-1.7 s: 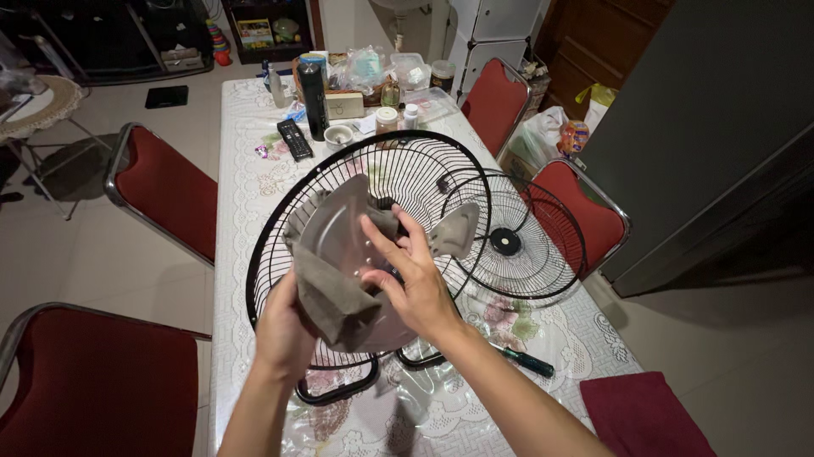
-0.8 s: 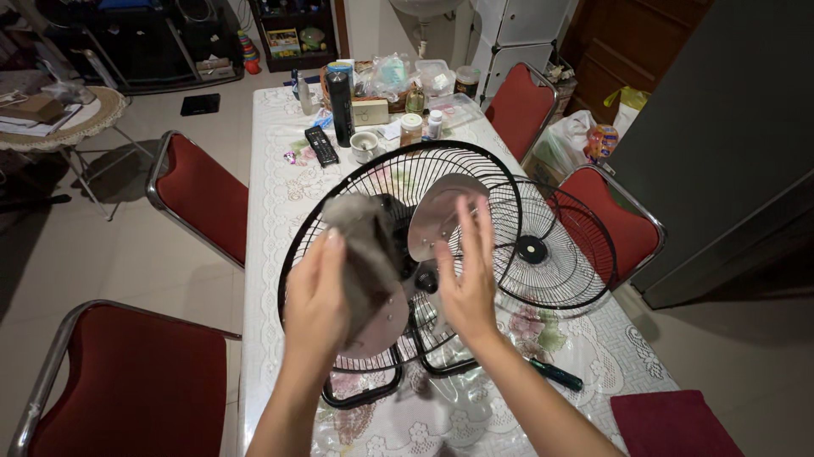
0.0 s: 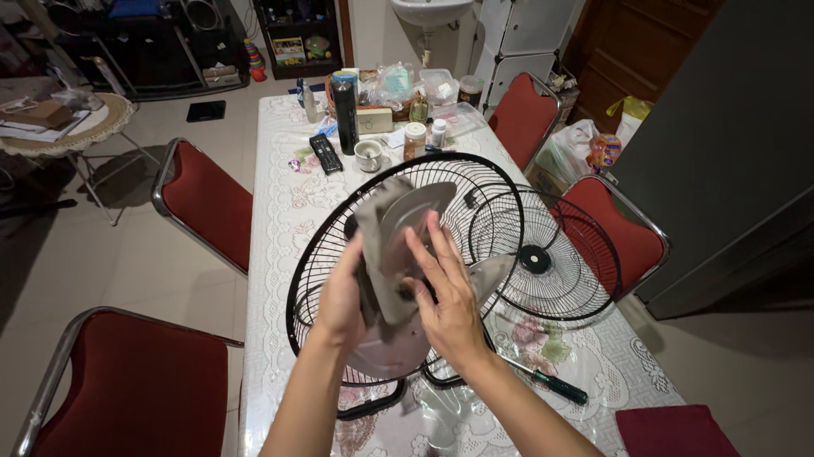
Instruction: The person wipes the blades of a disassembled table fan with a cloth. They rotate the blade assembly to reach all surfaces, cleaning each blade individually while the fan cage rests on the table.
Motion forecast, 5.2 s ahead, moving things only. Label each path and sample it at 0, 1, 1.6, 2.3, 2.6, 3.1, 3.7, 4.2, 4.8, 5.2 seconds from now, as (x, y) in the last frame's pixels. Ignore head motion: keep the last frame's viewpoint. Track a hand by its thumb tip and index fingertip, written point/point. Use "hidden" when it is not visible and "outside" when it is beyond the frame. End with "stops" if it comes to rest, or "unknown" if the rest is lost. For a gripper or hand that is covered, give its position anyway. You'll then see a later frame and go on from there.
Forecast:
gray cleaning cloth: (378, 254) (379, 276) (356, 257) (385, 309) (354, 260) (362, 266) (384, 312) (383, 308) (373, 275) (366, 276)
left hand: (359, 236)/(393, 222) (361, 241)/(398, 233) (329, 234)/(367, 216) (352, 259)/(387, 248) (326, 251)/(360, 234) (334, 249)/(370, 234) (354, 254)/(389, 241) (348, 260)/(387, 244) (345, 246)/(379, 231) (368, 279)/(376, 265)
right hand: (412, 280)/(409, 230) (410, 284)/(404, 233) (402, 290)/(390, 245) (397, 288)/(391, 246) (399, 287)/(394, 241) (400, 288)/(394, 241) (395, 286)/(390, 242) (397, 283)/(391, 240) (405, 284)/(398, 235) (405, 283)/(386, 243)

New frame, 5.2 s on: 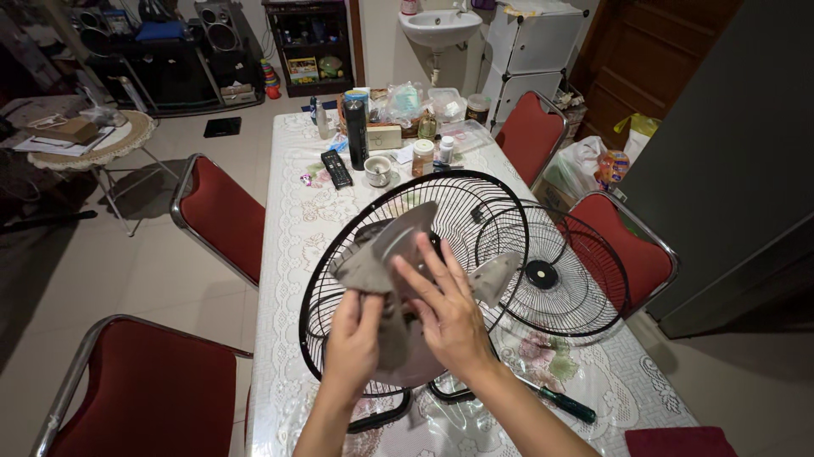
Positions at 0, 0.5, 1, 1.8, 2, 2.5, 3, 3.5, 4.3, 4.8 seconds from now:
gray cleaning cloth: (375, 289) (337, 330) (471, 283) (410, 217) (396, 280) (404, 308) (412, 267) (428, 205) (408, 248) (428, 237)
three-blade metal fan propeller: (421, 292) (411, 303) (410, 308) (410, 301) (417, 293) (420, 288) (420, 284) (414, 297) (423, 303) (428, 307)
left hand: (377, 292)/(384, 279) (353, 338)/(352, 333) (353, 322)/(351, 317) (333, 265)/(387, 243) (341, 259)/(394, 238) (329, 251)/(391, 233) (326, 255)/(392, 234) (343, 259)/(393, 238) (340, 264)/(389, 247) (339, 271)/(391, 252)
right hand: (413, 297)/(395, 258) (401, 298)/(388, 261) (476, 312)/(489, 256) (429, 259)/(424, 217) (413, 309)/(403, 279) (414, 344)/(403, 317) (417, 312)/(413, 277) (427, 264)/(427, 221) (421, 271)/(412, 241) (432, 259)/(432, 222)

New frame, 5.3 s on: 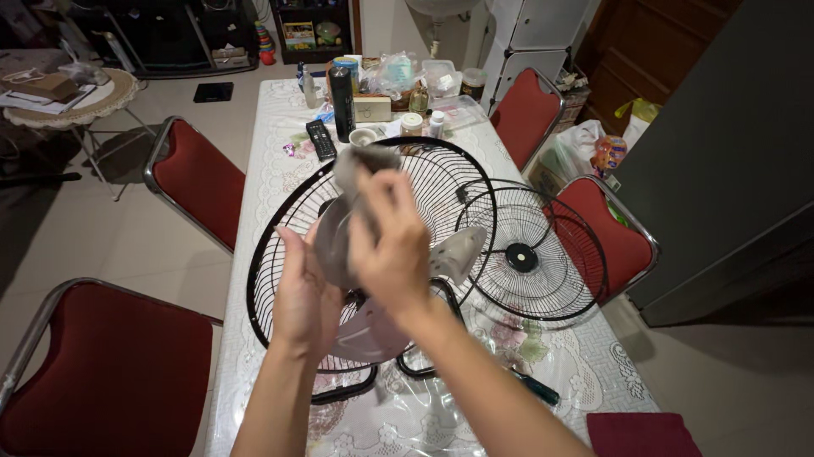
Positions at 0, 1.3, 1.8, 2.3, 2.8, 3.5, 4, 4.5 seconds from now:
gray cleaning cloth: (362, 175) (350, 272) (376, 265) (419, 339) (412, 317) (481, 215) (419, 186) (417, 175)
three-blade metal fan propeller: (379, 269) (398, 269) (395, 271) stops
left hand: (276, 231)/(343, 207) (291, 242)/(334, 228) (327, 269)/(344, 253) (323, 275)/(338, 260) (338, 286)/(366, 297) (348, 294)/(362, 297) (321, 230)/(369, 224) (315, 231)/(360, 222)
right hand: (360, 218)/(355, 173) (354, 317)/(337, 282) (392, 304)/(381, 276) (433, 361)/(416, 331) (406, 329)/(412, 304) (470, 226)/(525, 194) (413, 214)/(418, 179) (406, 202)/(413, 160)

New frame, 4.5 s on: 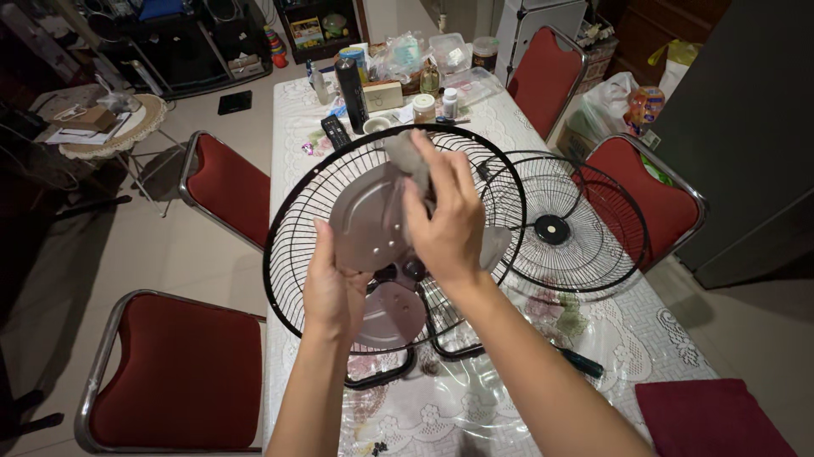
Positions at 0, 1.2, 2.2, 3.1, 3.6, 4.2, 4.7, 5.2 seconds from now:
gray cleaning cloth: (411, 159) (360, 245) (380, 196) (353, 280) (353, 258) (365, 277) (442, 262) (348, 265)
left hand: (319, 226)/(364, 213) (305, 227)/(358, 221) (304, 233)/(349, 218) (291, 239)/(340, 224) (279, 248)/(327, 225) (275, 261)/(319, 240) (348, 339)/(387, 371) (293, 241)/(331, 230)
right hand: (403, 187)/(404, 143) (361, 278)/(346, 234) (398, 244)/(379, 199) (366, 306)/(344, 273) (374, 314)/(331, 277) (355, 314)/(318, 291) (456, 257)/(442, 233) (373, 306)/(335, 274)

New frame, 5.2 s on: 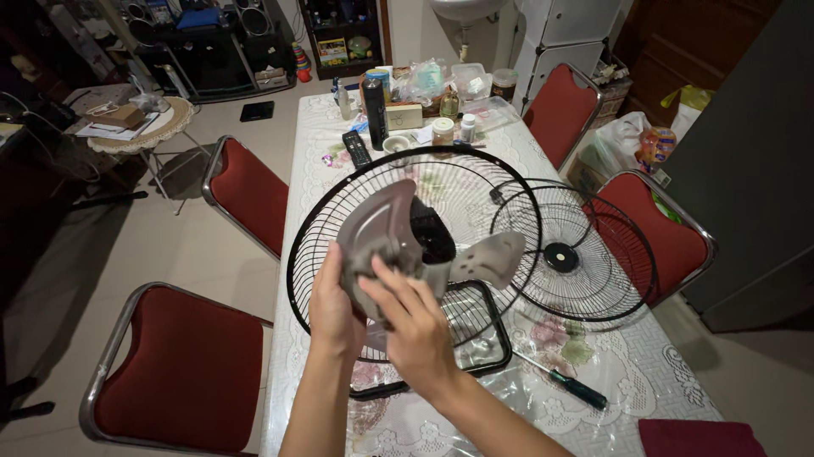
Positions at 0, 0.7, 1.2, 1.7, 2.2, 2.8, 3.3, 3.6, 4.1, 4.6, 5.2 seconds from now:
gray cleaning cloth: (378, 269) (373, 233) (386, 231) (391, 226) (402, 290) (380, 278) (386, 224) (412, 243) (372, 244) (373, 246) (364, 272)
left hand: (327, 243)/(362, 236) (321, 248)/(358, 229) (323, 244)/(363, 226) (319, 237)/(362, 219) (326, 238)/(373, 230) (322, 252)/(365, 238) (332, 245)/(372, 227) (330, 248)/(367, 236) (332, 246)/(364, 238) (333, 241)/(367, 235) (326, 241)/(369, 231)
right hand: (398, 311)/(366, 277) (400, 255)/(386, 224) (404, 255)/(379, 223) (407, 247)/(383, 213) (406, 298)/(388, 263) (415, 317)/(378, 284) (375, 258)/(387, 205) (382, 274)/(357, 247) (366, 275)/(371, 241) (373, 290)/(369, 248) (370, 305)/(362, 269)

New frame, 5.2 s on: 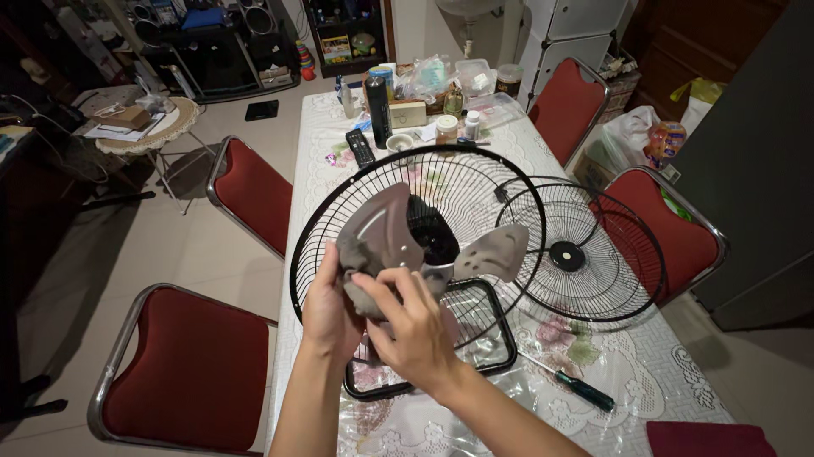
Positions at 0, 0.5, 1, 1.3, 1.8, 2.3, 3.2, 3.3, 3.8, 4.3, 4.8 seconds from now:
gray cleaning cloth: (361, 273) (364, 276) (369, 289) (395, 249) (400, 319) (461, 209) (385, 274) (377, 247) (431, 322) (443, 315) (430, 307)
left hand: (324, 242)/(367, 232) (326, 247)/(368, 236) (320, 250)/(365, 238) (312, 281)/(351, 260) (311, 289)/(345, 271) (356, 307)/(384, 310) (330, 254)/(355, 238) (335, 256)/(356, 240) (345, 261)/(362, 254) (363, 270)/(368, 261) (363, 271)/(367, 260)
right hand: (368, 307)/(359, 270) (368, 311)/(365, 276) (373, 328)/(370, 292) (399, 276)/(400, 244) (413, 360)/(394, 328) (472, 222)/(476, 180) (391, 310)/(362, 278) (397, 277)/(370, 240) (432, 357)/(424, 307) (447, 355)/(432, 315) (443, 336)/(422, 300)

